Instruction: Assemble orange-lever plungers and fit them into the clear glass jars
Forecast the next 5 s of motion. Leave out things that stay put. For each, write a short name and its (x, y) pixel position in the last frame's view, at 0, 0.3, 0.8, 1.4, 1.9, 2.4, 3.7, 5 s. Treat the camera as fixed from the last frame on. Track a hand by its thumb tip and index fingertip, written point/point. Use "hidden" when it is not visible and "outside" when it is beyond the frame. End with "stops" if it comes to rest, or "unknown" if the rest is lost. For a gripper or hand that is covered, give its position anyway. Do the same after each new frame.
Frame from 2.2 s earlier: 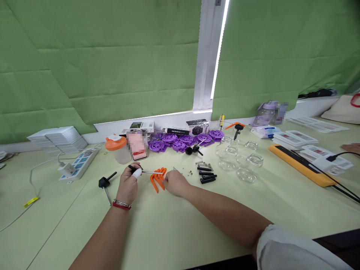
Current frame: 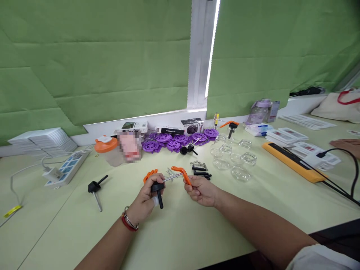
black plunger with metal rod: (158, 187) (159, 187) (159, 185) (167, 191) (164, 196) (146, 181) (138, 180) (132, 174)
orange bent lever: (183, 172) (183, 172) (181, 175) (175, 185) (171, 190) (153, 174) (147, 175) (143, 177)
left hand: (161, 198)/(163, 184) (163, 204)/(162, 182) (159, 191)/(166, 179) (170, 197)/(169, 176) (162, 186)/(170, 183) (144, 174)/(149, 171) (137, 173)/(140, 170) (135, 173)/(134, 170)
right hand: (186, 183)/(186, 182) (186, 184)/(187, 182) (184, 184)/(186, 184) (180, 186)/(182, 193) (178, 190)/(181, 194) (174, 183)/(171, 181) (171, 180)/(172, 178) (204, 183)/(200, 183)

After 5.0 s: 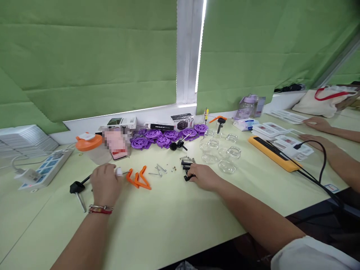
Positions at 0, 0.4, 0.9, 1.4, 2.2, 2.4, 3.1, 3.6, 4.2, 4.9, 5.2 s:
black plunger with metal rod: (117, 173) (103, 181) (103, 181) (103, 181) (106, 177) (104, 176) (85, 170) (141, 177) (148, 181) stops
orange bent lever: (129, 175) (108, 175) stops
black plastic handle piece: (189, 177) (170, 188) (163, 190) (164, 190) (183, 181) stops
left hand: (121, 172)/(121, 169) (175, 193)/(179, 183) (169, 193)/(169, 192) (168, 191)/(169, 190) (109, 175)/(106, 173) (107, 179)/(106, 175) (88, 174)/(88, 163) (150, 178)/(147, 168) (157, 184)/(157, 177) stops
right hand: (192, 178)/(189, 178) (174, 188)/(171, 188) (194, 160)/(191, 162) (187, 162)/(184, 164) (188, 187)/(188, 185) (190, 187)/(191, 184) (182, 172)/(183, 175) (176, 169)/(177, 173) (173, 167)/(176, 168) (175, 168)/(179, 178) (174, 167)/(177, 175)

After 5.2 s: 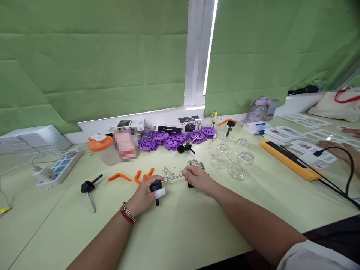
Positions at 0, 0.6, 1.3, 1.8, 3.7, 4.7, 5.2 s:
black plunger with metal rod: (156, 186) (156, 186) (155, 185) (157, 186) (175, 151) stops
black plunger with metal rod: (88, 187) (88, 187) (88, 187) (88, 187) hidden (158, 182) (153, 182)
right hand: (183, 171)/(186, 178) (183, 172)/(186, 177) (182, 171)/(183, 175) (182, 171)/(186, 180) (183, 170)/(181, 169) (182, 177)/(182, 179) (183, 174)/(184, 175)

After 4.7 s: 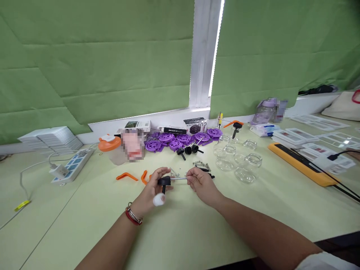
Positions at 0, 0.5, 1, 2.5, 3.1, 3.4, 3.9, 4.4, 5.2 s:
black plunger with metal rod: (165, 181) (159, 182) (161, 183) (166, 193) stops
left hand: (169, 195)/(169, 170) (166, 179)/(166, 177) (167, 180)/(167, 179) (173, 190)/(171, 196) (174, 189)/(170, 196) stops
right hand: (187, 177)/(188, 180) (189, 174)/(189, 176) (189, 175)/(189, 174) (191, 183)/(192, 184) (190, 182)/(193, 186) (190, 182)/(193, 186) (190, 179)/(193, 191) stops

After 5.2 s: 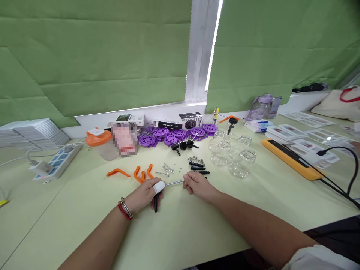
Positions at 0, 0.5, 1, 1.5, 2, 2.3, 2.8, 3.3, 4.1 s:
black plunger with metal rod: (158, 189) (158, 189) (158, 189) (158, 188) (158, 189) (157, 189) (154, 185) (156, 157) (174, 145)
left hand: (166, 183)/(162, 192) (167, 183)/(163, 193) (167, 183)/(163, 193) (167, 183)/(163, 193) (166, 183)/(163, 193) (166, 183)/(163, 193) (159, 176)/(160, 187) (145, 168)/(144, 163) (117, 179)/(121, 173)
right hand: (184, 175)/(186, 187) (184, 176)/(185, 185) (184, 177)/(185, 186) (183, 178)/(185, 185) (183, 179)/(185, 186) (183, 179)/(186, 190) (183, 178)/(184, 189) (161, 164)/(165, 167) (170, 150)/(173, 152)

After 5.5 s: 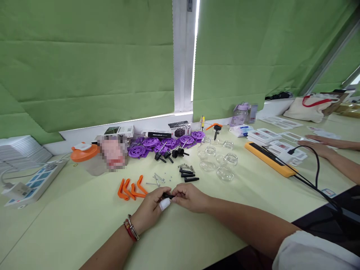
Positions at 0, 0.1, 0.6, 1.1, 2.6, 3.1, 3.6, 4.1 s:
black plastic handle piece: (167, 196) (165, 196) (158, 201) (161, 201) (163, 200) stops
small metal spring: hidden hidden hidden hidden hidden (192, 167) (195, 150) hidden
left hand: (170, 201)/(173, 192) (170, 200)/(172, 197) (167, 202)/(163, 205) (167, 207)/(163, 206) (170, 206)/(166, 207) (170, 206)/(167, 206) stops
right hand: (174, 200)/(172, 200) (171, 201)/(169, 201) (192, 167)/(189, 169) (192, 169)/(190, 172) (176, 178)/(173, 178) (195, 170)/(193, 167) (197, 157)/(198, 146) (168, 196)/(154, 188)

